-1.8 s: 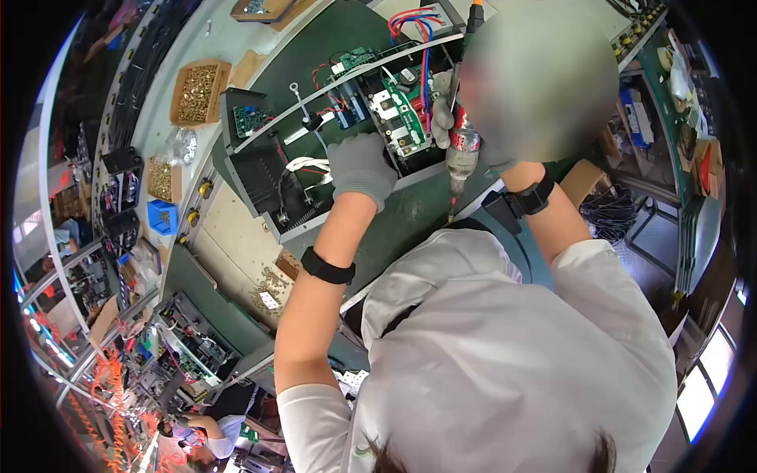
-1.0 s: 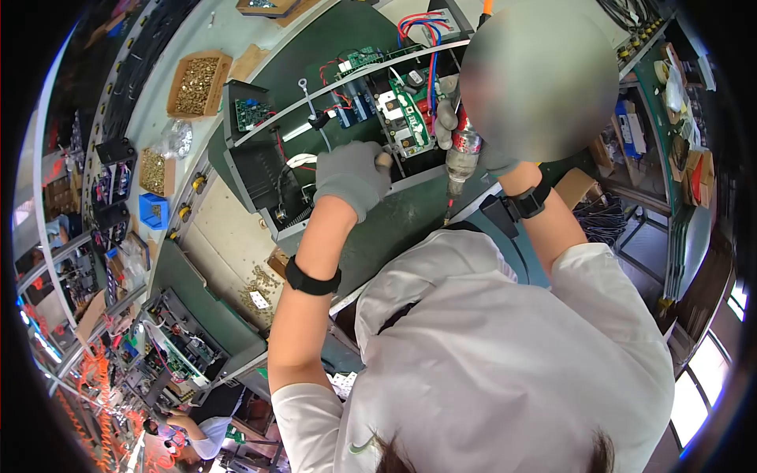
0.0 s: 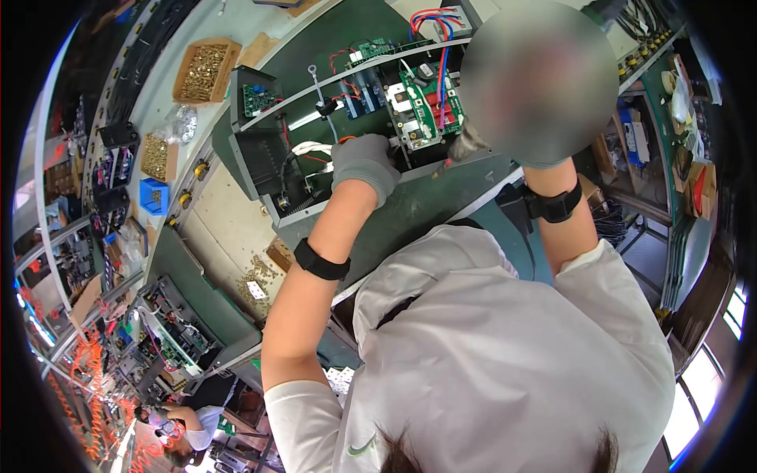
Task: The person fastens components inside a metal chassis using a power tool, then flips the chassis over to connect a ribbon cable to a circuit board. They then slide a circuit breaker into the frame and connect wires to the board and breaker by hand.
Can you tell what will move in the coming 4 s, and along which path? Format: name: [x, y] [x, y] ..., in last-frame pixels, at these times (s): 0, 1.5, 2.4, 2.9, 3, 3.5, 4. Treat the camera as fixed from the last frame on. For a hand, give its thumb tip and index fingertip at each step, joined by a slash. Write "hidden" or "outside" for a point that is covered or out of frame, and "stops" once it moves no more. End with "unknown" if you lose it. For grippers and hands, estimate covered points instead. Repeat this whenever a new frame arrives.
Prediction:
red pneumatic screwdriver: [471, 137] [430, 118] [569, 135] [618, 263] [607, 313] [565, 363] [643, 253]
left hand: [389, 166]/[384, 162] [390, 167]/[389, 160] [355, 229]/[367, 211] [399, 236]/[414, 235] [421, 252]/[432, 241] [408, 277]/[429, 275] [438, 241]/[446, 232]
right hand: [544, 82]/[501, 40] [378, 145]/[386, 120] [518, 142]/[522, 95] [600, 261]/[618, 207] [614, 313]/[637, 258] [564, 371]/[600, 325] [645, 262]/[655, 186]

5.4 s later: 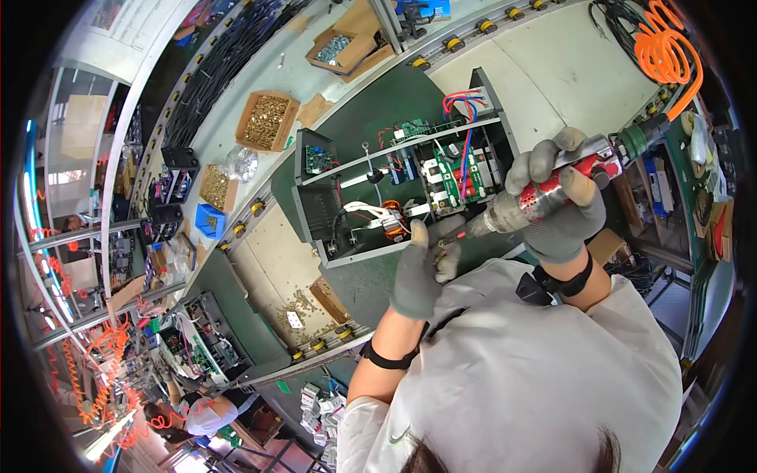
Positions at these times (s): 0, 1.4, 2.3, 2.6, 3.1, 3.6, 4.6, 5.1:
red pneumatic screwdriver: [554, 187] [543, 140] [539, 149] [538, 150] [537, 150] [536, 150] [529, 154] [510, 110]
gray wire with ring terminal and black ferrite: [374, 176] [374, 176] [398, 165] [411, 227] [419, 228] stops
left hand: [421, 219]/[447, 221] [393, 216]/[392, 211] [394, 181]/[392, 176] [402, 181]/[401, 178] [406, 188]/[400, 191] [408, 189]/[409, 186] [409, 189]/[408, 178] [409, 194]/[408, 174]
right hand: [573, 184]/[560, 141] [550, 125]/[539, 101] [544, 133]/[532, 121] [541, 133]/[528, 123] [539, 132]/[526, 123] [537, 133]/[525, 124] [529, 132]/[517, 122] [516, 94]/[496, 71]

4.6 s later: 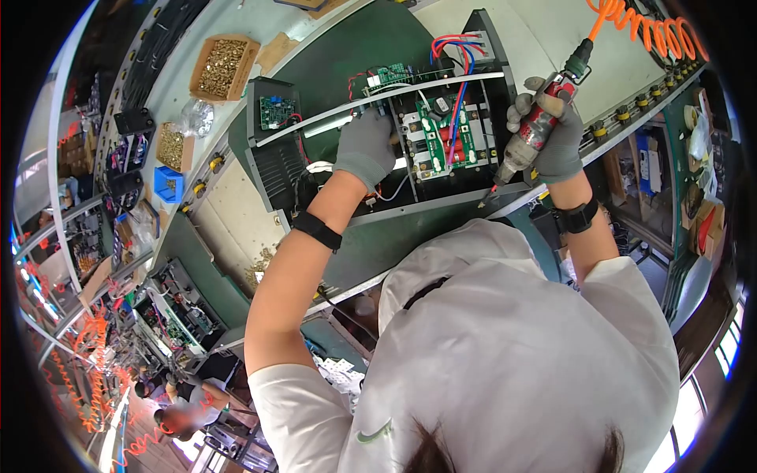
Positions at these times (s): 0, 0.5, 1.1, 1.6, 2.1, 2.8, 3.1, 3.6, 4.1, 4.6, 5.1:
red pneumatic screwdriver: [538, 124] [536, 75] [453, 55] [404, 87] [410, 88] [412, 94] [401, 86] [436, 89] [528, 86] [543, 97] [541, 111]
left hand: [384, 145]/[384, 131] [384, 151]/[384, 128] [387, 150]/[383, 125] [392, 120]/[395, 103] [396, 136]/[391, 117] [401, 139]/[390, 123] [398, 135]/[393, 123] [394, 137]/[390, 127] [390, 142]/[385, 133] stops
right hand: [544, 100]/[528, 83] [550, 57]/[523, 21] [418, 69]/[412, 39] [362, 131]/[356, 81] [362, 124]/[361, 103] [367, 125]/[362, 101] [366, 125]/[359, 95] [391, 120]/[391, 81] [533, 60]/[527, 50] [566, 64]/[561, 67] [556, 84]/[551, 85]

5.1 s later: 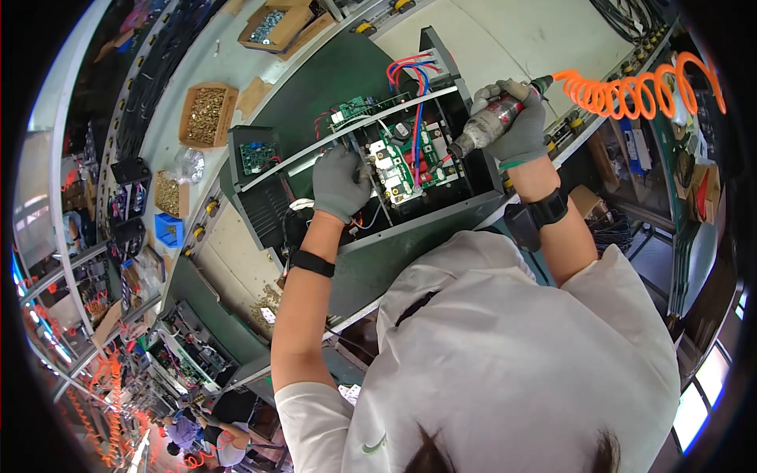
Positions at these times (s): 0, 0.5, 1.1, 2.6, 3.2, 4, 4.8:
red pneumatic screwdriver: [499, 115] [456, 95] [394, 106] [364, 123] [377, 117] [356, 119] [350, 139]
left hand: [362, 171]/[356, 166] [362, 167]/[361, 158] [361, 169]/[362, 158] [363, 165]/[363, 154] [361, 168]/[364, 155] [362, 167]/[361, 149] [360, 165]/[359, 145]
right hand: [510, 84]/[505, 86] [446, 80]/[442, 62] [355, 139]/[352, 116] [330, 156]/[326, 137] [344, 137]/[342, 117] [326, 155]/[317, 133] [333, 171]/[328, 159]

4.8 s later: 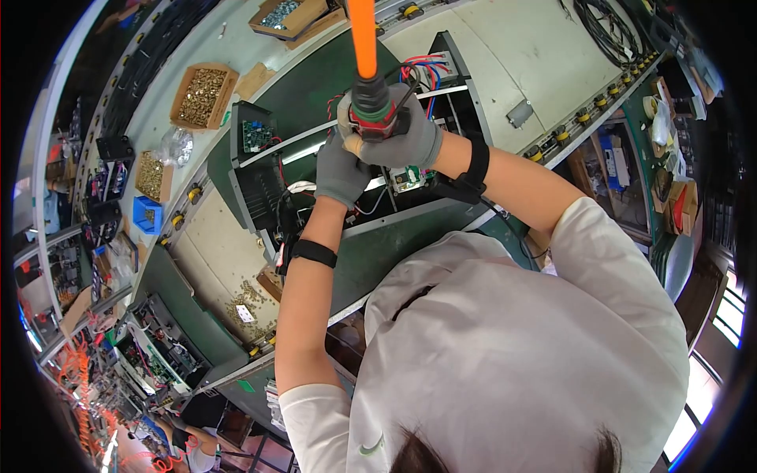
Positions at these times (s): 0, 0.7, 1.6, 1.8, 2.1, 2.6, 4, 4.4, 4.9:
red pneumatic screwdriver: [374, 116] [369, 118] [579, 146] [588, 166] [591, 185] [585, 193] [608, 184] [600, 179] [586, 163]
gray wire with ring terminal and black ferrite: [373, 208] [371, 208] [341, 159] stops
blue wire: [432, 95] [432, 95] [432, 95] [432, 95] [432, 95] [432, 95] [432, 95] [427, 113] [418, 102]
left hand: [364, 154]/[365, 134] [367, 151]/[365, 127] [342, 179]/[348, 167] [410, 212]/[415, 191] [429, 209]/[434, 187] [416, 205]/[436, 204] [434, 161]/[407, 167] [431, 160]/[416, 158] [404, 117]/[405, 129]
right hand: [351, 146]/[349, 132] [350, 143]/[343, 127] [559, 147]/[561, 115] [582, 160]/[577, 130] [598, 178]/[599, 138] [599, 183]/[599, 145] [623, 177]/[619, 145] [613, 172]/[608, 146] [595, 154]/[593, 125]

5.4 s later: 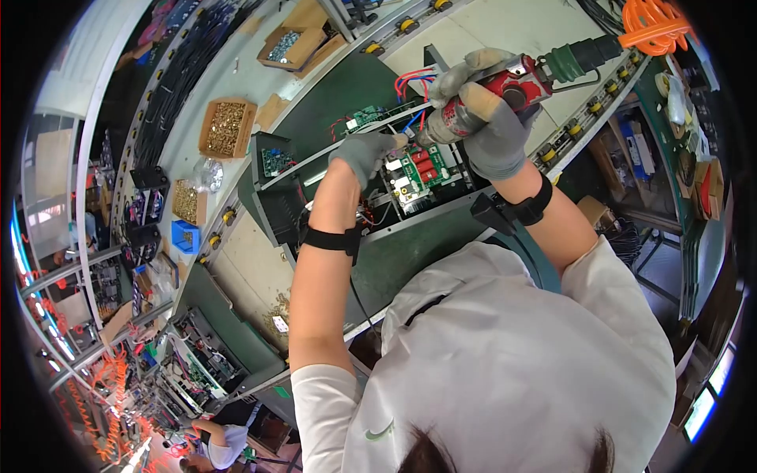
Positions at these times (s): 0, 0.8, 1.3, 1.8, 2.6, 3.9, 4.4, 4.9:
red pneumatic screwdriver: [491, 101] [453, 109] [440, 117] [419, 126] [468, 114] [557, 164] [562, 153] [565, 136]
blue wire: [413, 121] [403, 133] hidden hidden [402, 124] stops
left hand: [395, 138]/[392, 150] [400, 142]/[383, 148] [395, 145]/[382, 141] [390, 148]/[382, 145] [371, 178]/[375, 161] [439, 202]/[454, 200] [428, 184]/[452, 184] [430, 153]/[415, 160]
right hand: [471, 97]/[469, 68] [407, 127]/[405, 103] [402, 145]/[398, 124] [384, 154]/[382, 133] [449, 119]/[443, 77] [563, 154]/[559, 117] [577, 140]/[568, 109] [580, 118]/[573, 97]

